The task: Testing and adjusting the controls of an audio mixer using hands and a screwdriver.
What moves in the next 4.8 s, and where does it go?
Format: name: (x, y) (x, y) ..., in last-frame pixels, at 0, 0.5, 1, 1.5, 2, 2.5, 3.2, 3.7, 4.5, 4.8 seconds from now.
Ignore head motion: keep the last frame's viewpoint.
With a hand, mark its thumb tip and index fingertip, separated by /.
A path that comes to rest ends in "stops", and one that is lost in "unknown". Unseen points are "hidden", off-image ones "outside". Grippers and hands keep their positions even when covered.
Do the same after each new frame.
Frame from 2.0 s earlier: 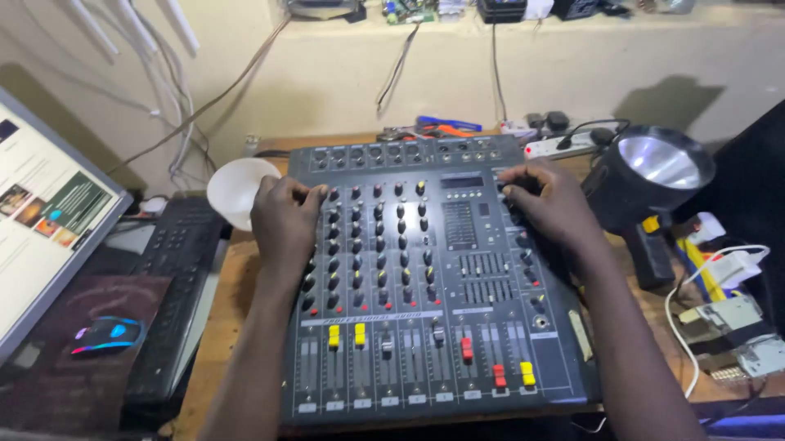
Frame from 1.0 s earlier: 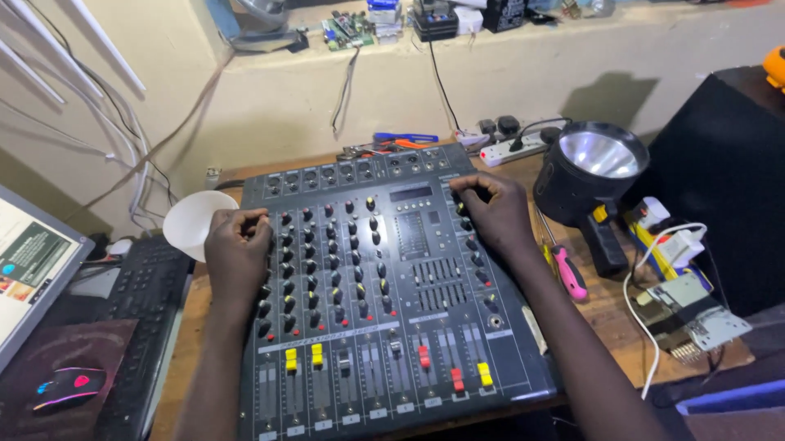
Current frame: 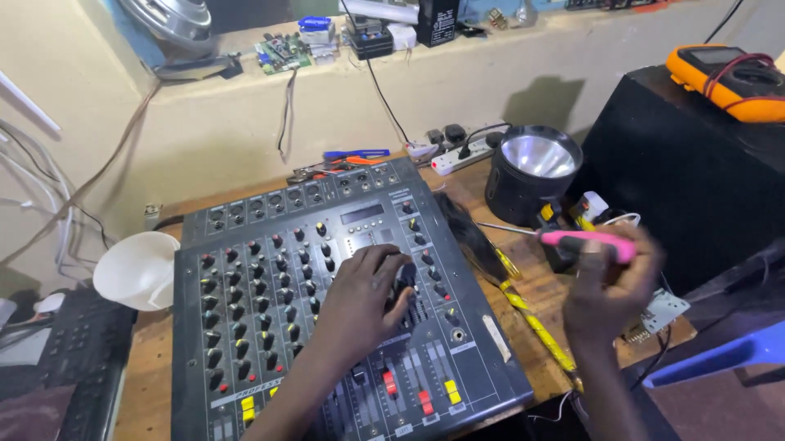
pink and black screwdriver: (567, 240) (508, 236) (506, 231) (486, 234) (491, 251) (471, 249) (469, 246) (485, 245) (480, 244) (494, 228)
left hand: (412, 292)/(407, 258) (459, 270)/(481, 257) (462, 267)/(479, 260) (439, 294)/(472, 251) (459, 274)/(480, 262) (473, 269)/(478, 251) (469, 262)/(469, 253) (477, 265)/(475, 258) (455, 278)/(447, 268) (464, 279)/(456, 249)
right hand: (599, 241)/(620, 230) (509, 209)/(512, 187) (497, 207)/(494, 186) (483, 242)/(475, 202) (528, 229)/(492, 230) (497, 237)/(482, 201) (481, 220)/(462, 185) (499, 208)/(471, 203) (489, 230)/(488, 194) (537, 193)/(502, 154)

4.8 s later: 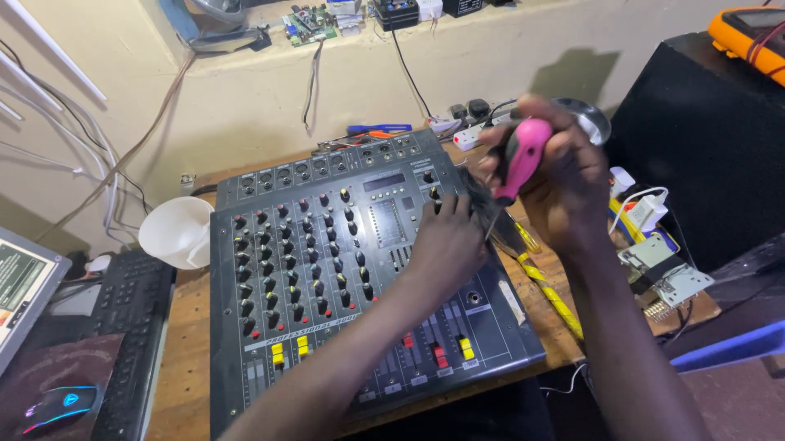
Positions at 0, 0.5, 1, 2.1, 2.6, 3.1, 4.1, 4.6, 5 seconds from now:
pink and black screwdriver: (513, 179) (631, 170) (686, 162) (489, 111) (462, 102) (451, 97) (449, 88) (459, 84) (466, 89)
left hand: (482, 245)/(475, 217) (506, 177)/(499, 177) (557, 145)/(562, 138) (424, 180)/(443, 160) (426, 177)/(436, 164) (431, 160)/(441, 155) (451, 142)/(460, 131) (459, 139)/(465, 129) (449, 174)/(442, 156)
right hand: (556, 146)/(524, 111) (694, 119)/(677, 98) (757, 115)/(737, 102) (525, 50)/(502, 52) (484, 48)/(470, 52) (459, 41)/(456, 53) (476, 38)/(447, 38) (438, 63)/(450, 19) (450, 60)/(478, 9)

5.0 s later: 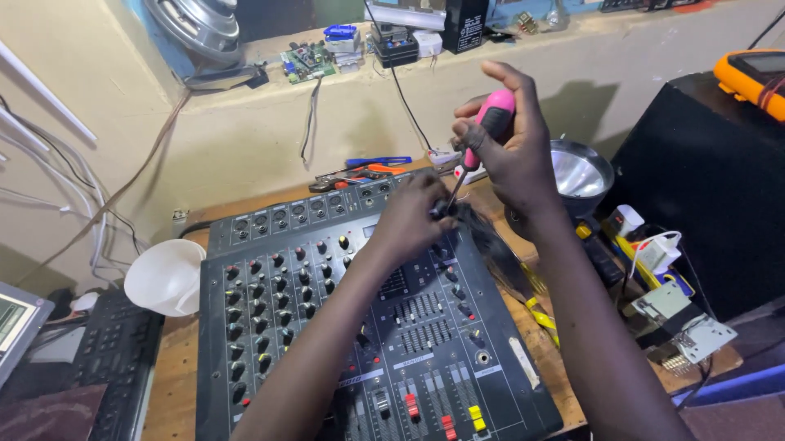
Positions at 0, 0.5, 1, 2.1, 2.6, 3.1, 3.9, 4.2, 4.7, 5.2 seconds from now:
pink and black screwdriver: (475, 149) (527, 143) (614, 197) hidden hidden hidden (446, 111) (432, 111) (430, 107) (426, 115)
left hand: (454, 223)/(447, 203) (484, 213)/(478, 208) (556, 166)/(552, 162) (535, 153)/(542, 144) (432, 183)/(432, 168) (416, 191)/(415, 181) (399, 196)/(407, 181) (404, 193)/(411, 181) (403, 192)/(410, 181) (429, 146)/(435, 143)
right hand: (457, 121)/(486, 68) (515, 105)/(551, 57) (600, 209)/(610, 205) (555, 264)/(568, 238) (547, 264)/(561, 246) (545, 265)/(561, 243) (448, 41)/(464, 48) (424, 54)/(439, 58) (417, 57)/(431, 58) (417, 91)/(405, 85)

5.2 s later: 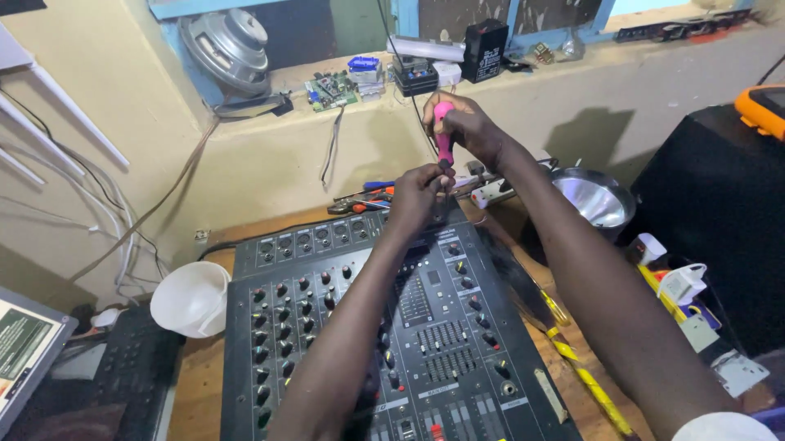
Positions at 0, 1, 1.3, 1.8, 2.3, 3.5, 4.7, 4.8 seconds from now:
pink and black screwdriver: (445, 149) (457, 142) (461, 148) (450, 144) (445, 144) (440, 145) (457, 149) (451, 143)
left hand: (446, 177)/(453, 174) (465, 169)/(462, 175) (463, 178)/(445, 184) (455, 177)/(453, 174) (449, 177)/(456, 166) (449, 182)/(442, 185) (456, 178)/(452, 183) (443, 176)/(446, 176)
right hand: (437, 128)/(425, 121) (466, 107)/(444, 91) (439, 114)/(440, 96) (433, 128)/(441, 96) (431, 131)/(437, 98) (430, 124)/(434, 106) (440, 115)/(435, 93) (429, 131)/(435, 96)

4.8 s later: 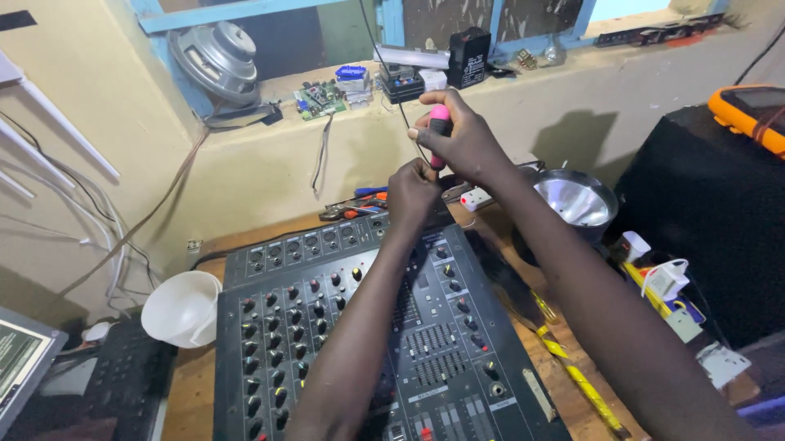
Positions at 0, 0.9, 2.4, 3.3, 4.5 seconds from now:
pink and black screwdriver: (438, 151) (447, 152) (656, 268) outside outside
left hand: (433, 183)/(436, 182) (443, 204)/(428, 205) (521, 256)/(526, 249) outside/(557, 436) outside
right hand: (416, 139)/(421, 105) (446, 143)/(446, 117) (680, 272)/(722, 250) outside/(669, 422) outside/(611, 436)

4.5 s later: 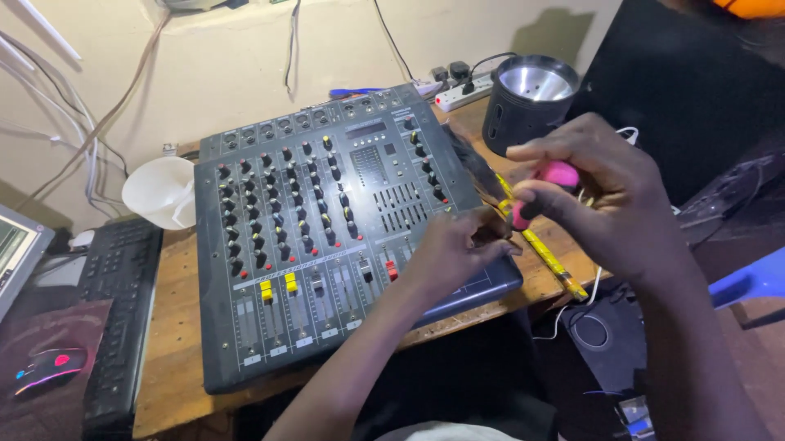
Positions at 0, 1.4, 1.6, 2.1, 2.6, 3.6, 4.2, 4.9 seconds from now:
pink and black screwdriver: (530, 206) (548, 200) (537, 199) (553, 205) (652, 160) (627, 131) (313, 184) (87, 351)
left hand: (515, 250)/(513, 237) (526, 246)/(511, 234) (533, 243)/(517, 220) (504, 271)/(498, 244) (500, 257)/(480, 243) (532, 112)/(538, 100) (313, 256)/(327, 233) (192, 360)/(195, 338)
right hand: (519, 190)/(515, 159) (568, 202)/(528, 154) (518, 199)/(524, 144) (521, 196)/(549, 123) (662, 150)/(741, 77) (644, 107)/(701, 70) (303, 149)/(314, 99) (45, 365)/(19, 320)

